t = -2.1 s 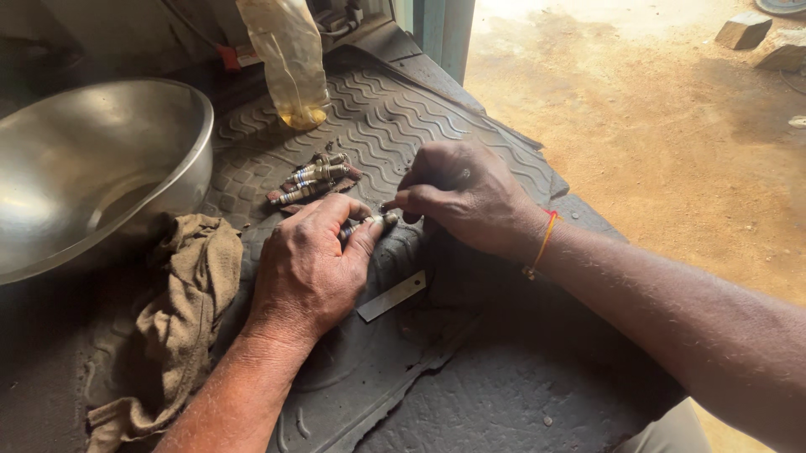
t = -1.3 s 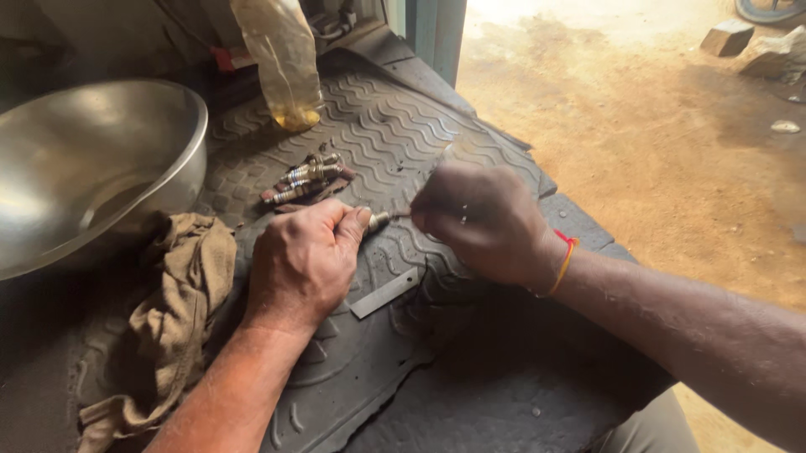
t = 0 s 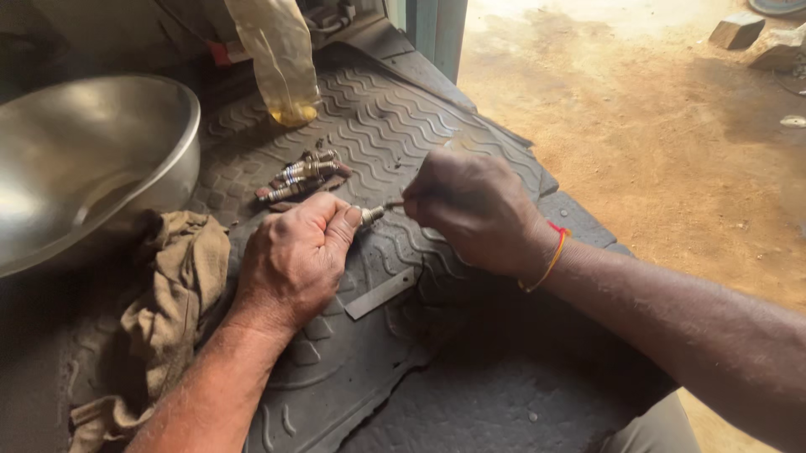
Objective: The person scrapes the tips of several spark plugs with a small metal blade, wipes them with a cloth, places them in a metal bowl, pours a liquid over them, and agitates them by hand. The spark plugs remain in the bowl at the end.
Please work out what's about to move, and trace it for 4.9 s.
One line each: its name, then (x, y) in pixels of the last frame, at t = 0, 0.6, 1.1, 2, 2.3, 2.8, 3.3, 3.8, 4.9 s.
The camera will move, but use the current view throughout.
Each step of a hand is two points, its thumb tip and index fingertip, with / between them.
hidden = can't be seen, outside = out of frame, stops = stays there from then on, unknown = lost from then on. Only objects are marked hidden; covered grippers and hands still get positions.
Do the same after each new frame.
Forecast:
left hand: (356, 208)/(349, 218) (349, 200)/(340, 217) (361, 205)/(352, 216) (361, 204)/(350, 218) (365, 210)/(351, 221) (373, 231)/(355, 203) (367, 214)/(355, 215) (363, 200)/(349, 218) (367, 230)/(352, 213)
right hand: (408, 207)/(413, 200) (408, 218)/(412, 209) (403, 233)/(411, 222) (407, 205)/(408, 199) (402, 214)/(407, 202) (410, 198)/(412, 193) (410, 202)/(413, 196) (402, 225)/(407, 214) (416, 208)/(417, 202)

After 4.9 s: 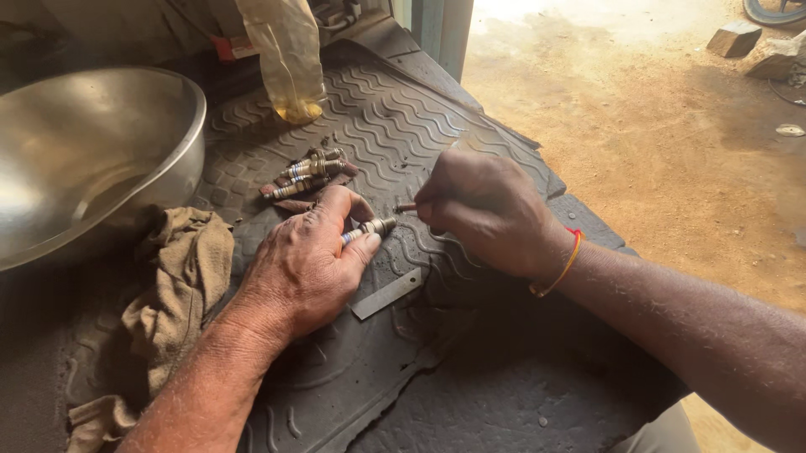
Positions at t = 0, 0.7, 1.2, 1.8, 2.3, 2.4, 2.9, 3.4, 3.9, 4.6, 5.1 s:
thin metal scraping tool: (408, 208) (407, 222) (397, 222) (398, 225) (401, 209) (398, 217) (400, 212) (399, 245) (400, 236) (405, 204) (406, 214)
left hand: (374, 232)/(359, 215) (372, 215)/(361, 221) (372, 210)/(366, 219) (377, 223)/(367, 219) (373, 208)/(364, 215) (371, 201)/(365, 211) (379, 217)/(365, 215) (372, 204)/(353, 218) (368, 199)/(350, 215) (376, 218)/(361, 224) (372, 214)/(362, 214)
right hand: (424, 211)/(425, 205) (419, 233)/(424, 225) (417, 244)/(418, 230) (409, 233)/(416, 217) (412, 220)/(420, 208) (411, 228)/(418, 211) (416, 216)/(421, 206) (416, 256)/(420, 244) (413, 250)/(419, 235) (417, 211)/(423, 202) (420, 221)/(430, 212)

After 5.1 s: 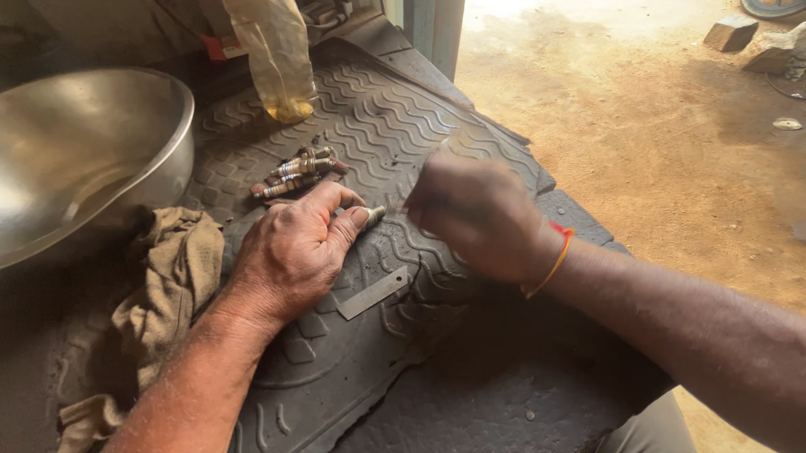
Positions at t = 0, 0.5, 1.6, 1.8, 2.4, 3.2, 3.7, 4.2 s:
thin metal scraping tool: (399, 208) (393, 223) (396, 235) (394, 201) (389, 211) (399, 213) (397, 214) (388, 207)
right hand: (413, 215)/(423, 205) (407, 234)/(411, 223) (411, 243)/(418, 233) (406, 216)/(412, 203) (408, 221)/(413, 203) (418, 223)/(423, 217) (409, 217)/(416, 207) (404, 206)/(409, 200)

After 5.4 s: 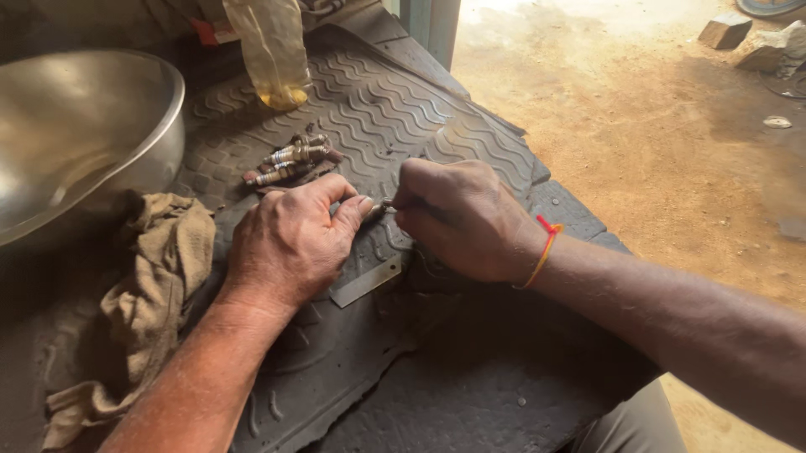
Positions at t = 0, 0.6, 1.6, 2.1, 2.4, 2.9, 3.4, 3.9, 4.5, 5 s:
spark plug: (371, 210) (371, 216) (369, 216) (368, 218) (373, 212) (367, 214) (359, 217) (357, 219) (364, 220) (363, 222)
left hand: (366, 199)/(353, 204) (367, 201)/(355, 204) (368, 208)/(357, 207) (372, 209)/(359, 210) (363, 204)/(350, 210) (366, 215)/(351, 213) (365, 229)/(344, 220) (365, 233)/(348, 222) (367, 227)/(351, 220) (363, 237)/(357, 216)
right hand: (402, 214)/(414, 207) (405, 208)/(413, 203) (388, 193)/(396, 185) (390, 194)/(396, 185) (404, 206)/(411, 197) (405, 203)/(409, 197) (406, 206)/(410, 200) (398, 204)/(401, 197) (399, 206)/(401, 197) (407, 202)/(411, 199)

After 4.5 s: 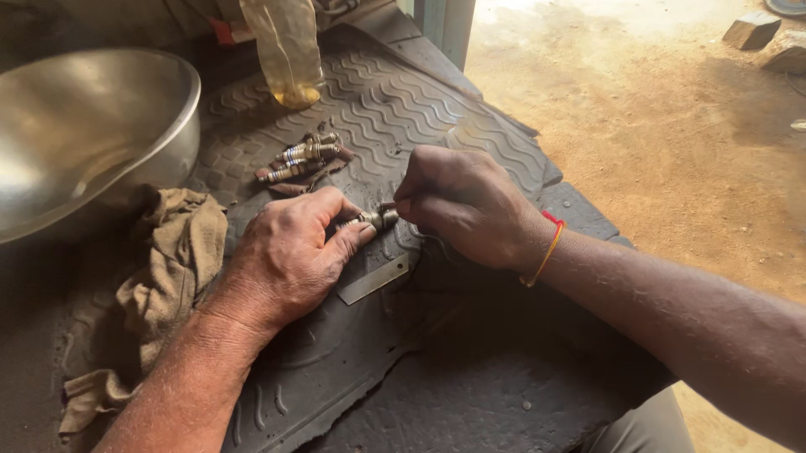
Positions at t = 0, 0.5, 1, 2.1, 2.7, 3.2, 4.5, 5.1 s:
thin metal scraping tool: (390, 205) (398, 207) (396, 212) (390, 207) (390, 207) (388, 203) (393, 163) (389, 199)
left hand: (372, 227)/(356, 220) (367, 236)/(362, 215) (381, 231)/(370, 219) (372, 227)/(356, 210) (375, 224)/(355, 220) (376, 228)/(362, 211) (369, 225)/(356, 203) (371, 235)/(365, 208)
right hand: (404, 206)/(407, 197) (412, 203)/(416, 199) (409, 209)/(415, 203) (402, 207)/(407, 197) (399, 207)/(405, 199) (398, 204)/(404, 194) (405, 172)/(408, 158) (397, 191)/(409, 190)

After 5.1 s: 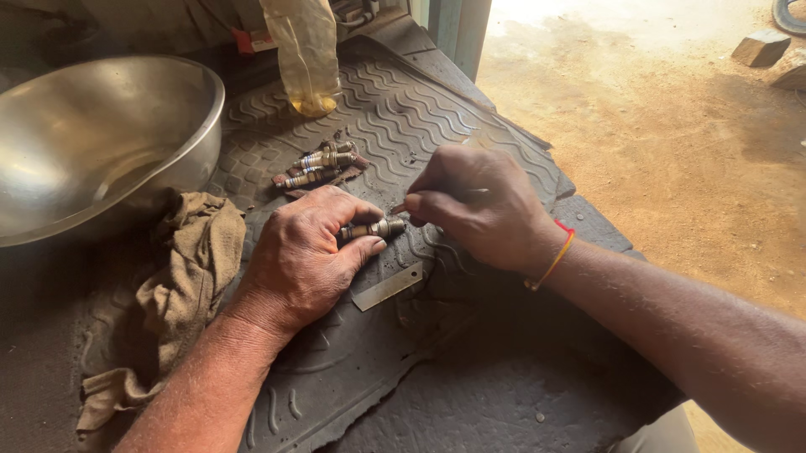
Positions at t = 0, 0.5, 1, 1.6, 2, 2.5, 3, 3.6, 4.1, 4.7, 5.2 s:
spark plug: (373, 229) (377, 228) (379, 222) (384, 221) (383, 218) (379, 217) (280, 182) (184, 165) (266, 202) (346, 210) (364, 205)
thin metal scraping tool: (402, 208) (413, 212) (411, 218) (413, 217) (407, 238) (403, 230) (396, 220) (394, 217) (394, 217) hidden hidden
brown cloth rag: (179, 296) (179, 296) (179, 296) (179, 296) (179, 296) (179, 296) (186, 304) (194, 315) (335, 258) (380, 274) (371, 272)
left hand: (382, 243)/(378, 216) (379, 240)/(373, 219) (383, 229)/(376, 214) (380, 215)/(376, 213) (379, 208)/(370, 214) (371, 199)/(360, 208) (248, 165)/(280, 180) (113, 127)/(152, 150) (221, 160)/(249, 189) (328, 197)/(354, 203) (359, 210)/(376, 235)
right hand: (410, 201)/(421, 199) (427, 218)/(435, 219) (426, 206)/(431, 210) (424, 207)/(436, 210) (414, 230)/(423, 228) (411, 228)/(423, 227) (424, 250)/(401, 239) (237, 293)/(189, 263) (394, 179)/(388, 167) (383, 231)/(380, 196) (387, 216)/(393, 203)

